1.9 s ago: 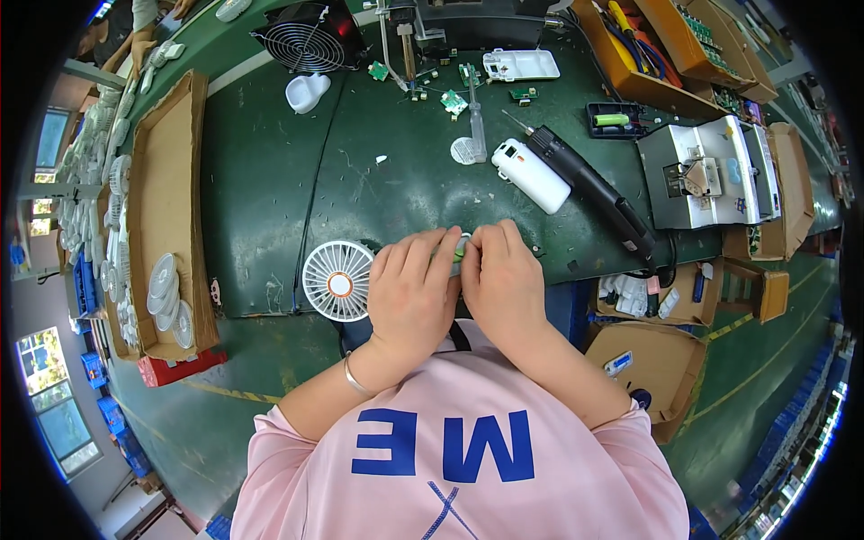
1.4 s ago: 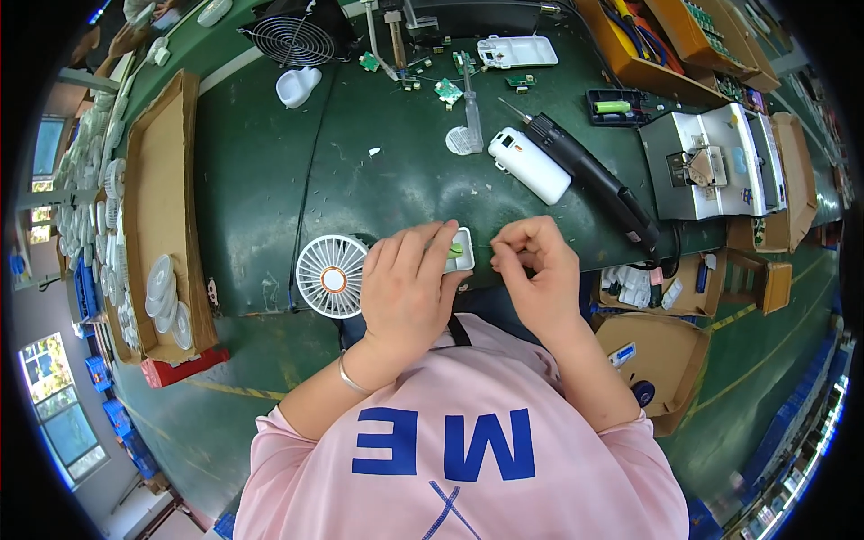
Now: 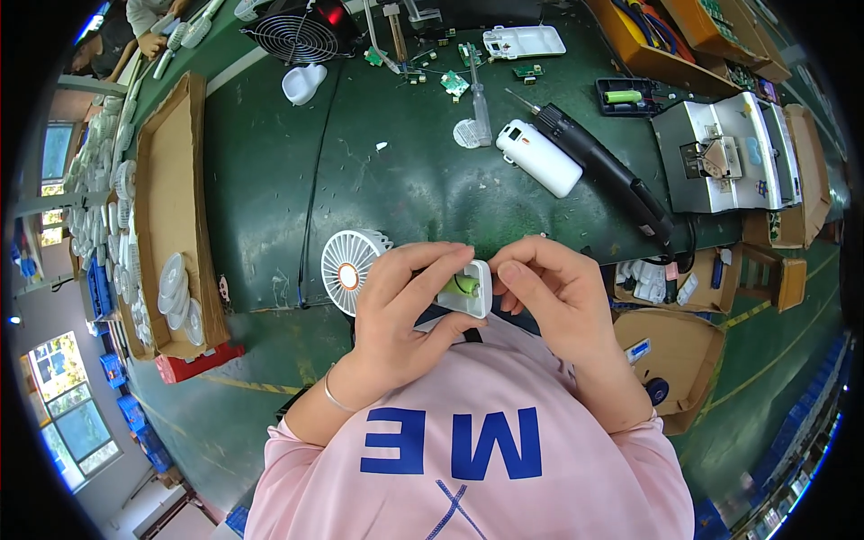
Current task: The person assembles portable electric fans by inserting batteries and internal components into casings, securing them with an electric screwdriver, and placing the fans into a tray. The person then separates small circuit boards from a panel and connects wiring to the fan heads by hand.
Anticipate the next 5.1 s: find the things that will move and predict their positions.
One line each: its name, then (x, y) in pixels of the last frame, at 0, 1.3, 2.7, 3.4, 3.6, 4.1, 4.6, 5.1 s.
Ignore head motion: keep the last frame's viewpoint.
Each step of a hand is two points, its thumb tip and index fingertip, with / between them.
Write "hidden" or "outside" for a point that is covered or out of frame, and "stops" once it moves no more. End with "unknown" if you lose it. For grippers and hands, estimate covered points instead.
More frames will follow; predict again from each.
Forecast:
white handheld fan: (359, 274) (373, 277) (373, 274) stops
left hand: (475, 318)/(468, 255) (483, 288)/(487, 240) (484, 286)/(477, 236) (485, 288)/(480, 239) (486, 287)/(481, 238) (486, 291)/(485, 242) stops
right hand: (504, 271)/(492, 270) (506, 254)/(501, 259) (533, 242)/(513, 243) (500, 276)/(508, 274) (565, 240)/(557, 256) (507, 265)/(502, 248) (511, 259)/(500, 246) (508, 252)/(501, 249)

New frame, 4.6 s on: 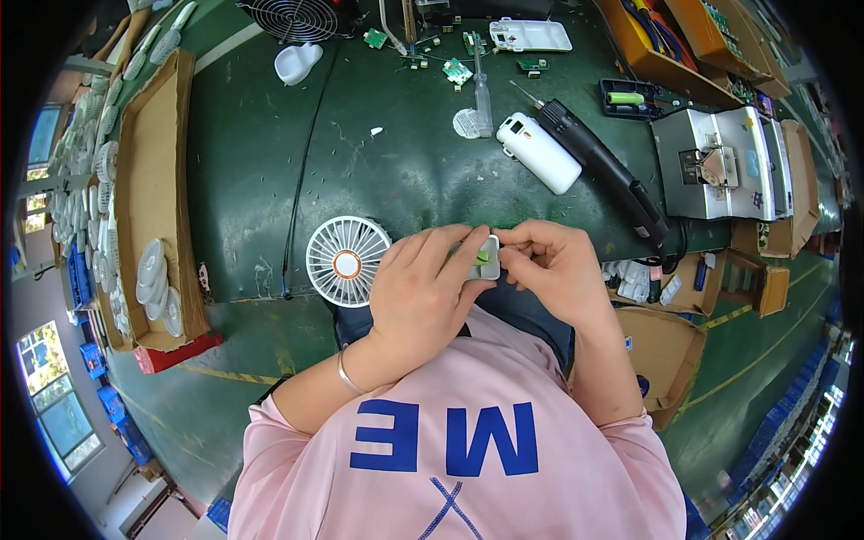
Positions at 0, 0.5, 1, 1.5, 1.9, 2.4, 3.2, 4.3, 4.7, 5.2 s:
right hand: (506, 253)/(495, 240) (503, 247)/(495, 243) (510, 245)/(499, 236) (509, 245)/(502, 238) (504, 247)/(508, 244) (506, 247)/(505, 241) (516, 222)/(507, 216) (531, 251)/(524, 254) (514, 257)/(508, 251) (526, 276)/(522, 273)

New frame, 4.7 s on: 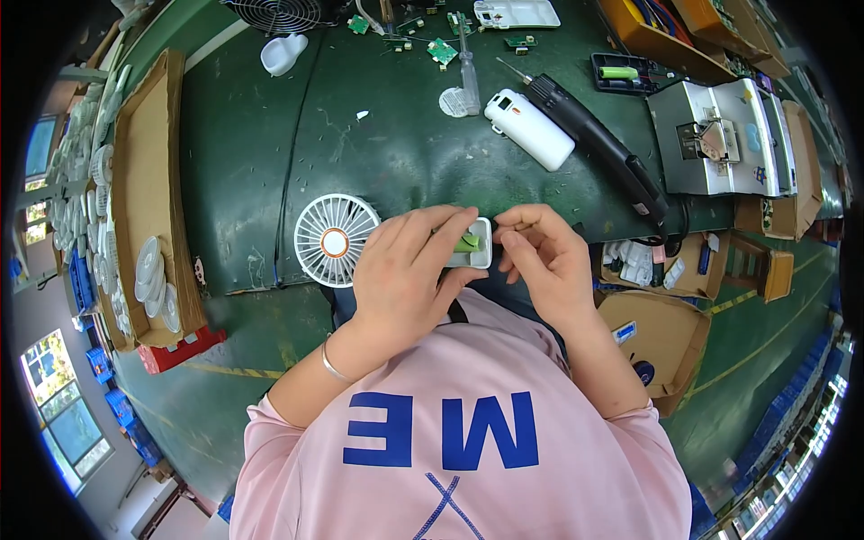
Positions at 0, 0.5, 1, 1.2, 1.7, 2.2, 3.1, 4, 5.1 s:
white handheld fan: (355, 242) (353, 241) (374, 247) (368, 255) (350, 260) (365, 269) (445, 274) (421, 253) (329, 180)
white fan handle cover: (531, 130) (531, 130) (531, 130) (531, 130) (531, 130) (531, 130) (531, 130) (531, 130) (392, 218)
left hand: (470, 272)/(472, 216) (470, 267)/(473, 214) (443, 335)/(433, 317) (382, 267)/(443, 280) (322, 252)/(381, 221) (338, 253)/(399, 239) (395, 286)/(465, 308) (421, 292)/(452, 264) (361, 197)/(371, 158)
right hand: (506, 237)/(500, 231) (519, 256)/(514, 252) (476, 248)/(463, 232) (468, 263)/(458, 249) (496, 278)/(472, 266) (478, 317)/(471, 299) (492, 230)/(437, 220) (462, 230)/(473, 163) (411, 259)/(405, 212)

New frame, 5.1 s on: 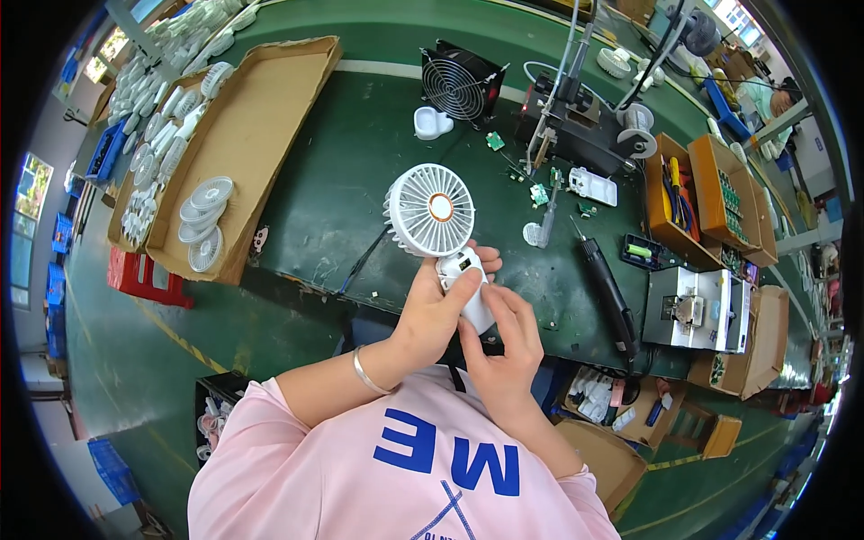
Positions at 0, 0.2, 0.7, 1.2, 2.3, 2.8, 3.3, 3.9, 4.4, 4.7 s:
white handheld fan: (444, 243) (438, 246) (451, 250) (478, 268) (481, 297) (485, 305) (496, 310) (502, 318) (421, 278) (248, 198)
white fan handle cover: (467, 290) (465, 292) (466, 312) (483, 324) hidden hidden hidden hidden hidden hidden
black electric screwdriver: (609, 293) (609, 293) (609, 293) (615, 298) (601, 410) (593, 426) (571, 463) (565, 450) (606, 404) (634, 346)
left hand: (467, 266)/(475, 244) (474, 270)/(474, 249) (476, 290)/(483, 256) (486, 314)/(494, 277) (500, 338)/(509, 326) (502, 348)/(511, 333) (508, 356)/(520, 334) (511, 355)/(520, 341) (474, 310)/(477, 286) (376, 202)/(374, 190)
right hand: (468, 323)/(487, 290) (464, 326)/(484, 293) (604, 326)/(579, 311) (657, 351)/(638, 336) (557, 397)/(622, 398) (567, 432)/(599, 417) (556, 486)/(571, 467) (542, 474)/(572, 453) (639, 445)/(631, 384) (678, 376)/(644, 309)

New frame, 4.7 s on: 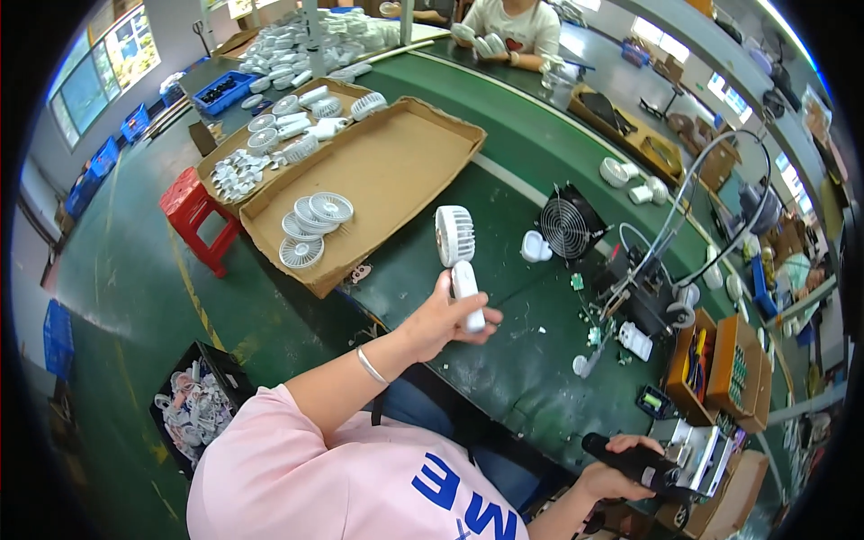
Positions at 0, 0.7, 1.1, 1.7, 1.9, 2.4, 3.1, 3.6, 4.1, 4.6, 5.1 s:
white handheld fan: (459, 262) (434, 87) stops
black electric screwdriver: (630, 462) (623, 459) (640, 442) (640, 460) (637, 462) (641, 462) (644, 443) (643, 457) (644, 454) (641, 457) (634, 454)
cardboard tray with round fan grilles: (365, 186) (365, 186) (365, 186) (393, 160) (333, 118) (267, 122) (296, 156) (346, 169) (305, 126) (295, 129) (297, 136)
cardboard tray with fans and blades: (279, 142) (279, 142) (279, 142) (279, 142) (279, 142) (279, 142) (362, 176) (365, 199) stops
left hand: (482, 293)/(476, 280) (457, 311)/(469, 309) (296, 269)/(296, 276) (307, 284)/(322, 263) (252, 201)/(267, 192) (258, 177)/(251, 161) (345, 234)/(347, 235) (354, 285)/(365, 255) (248, 197)/(258, 185) (268, 180)/(257, 186) (447, 199)/(454, 185)
right hand: (658, 488)/(646, 436) (644, 490)/(633, 436) (679, 459)/(658, 414) (674, 485)/(661, 445) (668, 490)/(661, 443) (668, 492)/(664, 446) (679, 466)/(661, 422) (673, 486)/(660, 438) (681, 480)/(665, 439) (674, 486)/(664, 445) (659, 489)/(651, 439)

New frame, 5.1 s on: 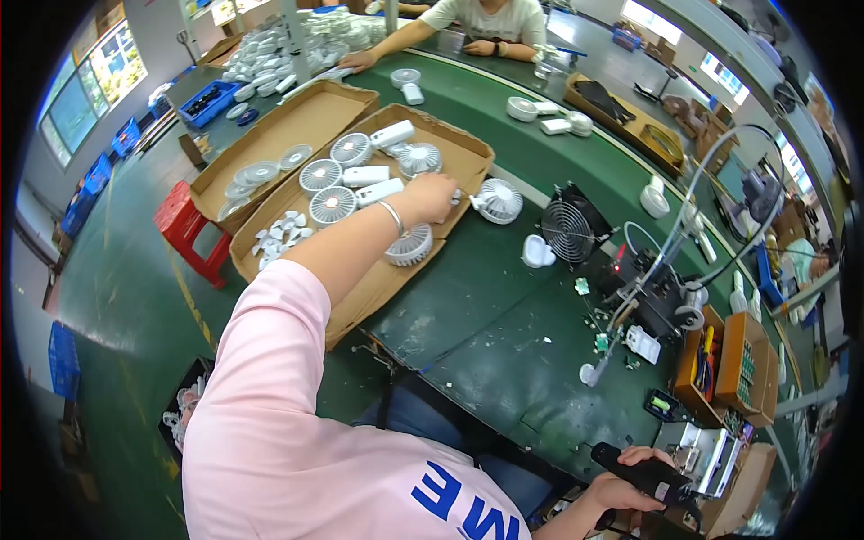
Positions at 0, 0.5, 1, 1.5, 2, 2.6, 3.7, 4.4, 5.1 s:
black electric screwdriver: (641, 472) (642, 487) (642, 487) (646, 441) stops
white fan head with orange ring: (498, 201) (500, 207) (509, 186) (548, 331) (540, 324) (530, 370) (525, 375) (525, 380) (535, 391)
open fan handle with battery and circuit board: (444, 208) (452, 230) (462, 260) (537, 406) (537, 418) (550, 435) (555, 444) stops
left hand: (446, 206)/(453, 190) (471, 201)/(473, 190) (461, 176)/(480, 184) (522, 339)/(551, 326) (507, 356)/(526, 358) (510, 391)/(528, 401) (509, 383)/(530, 380) (511, 392)/(532, 386) (505, 417)/(509, 431)
right hand: (665, 503)/(660, 451) (658, 520)/(656, 469) (651, 484)/(649, 474) (633, 450)/(624, 439) (519, 421)/(536, 411) (536, 433)/(551, 422) (534, 443)/(559, 435) (536, 448)/(557, 447) (540, 443)/(575, 427)

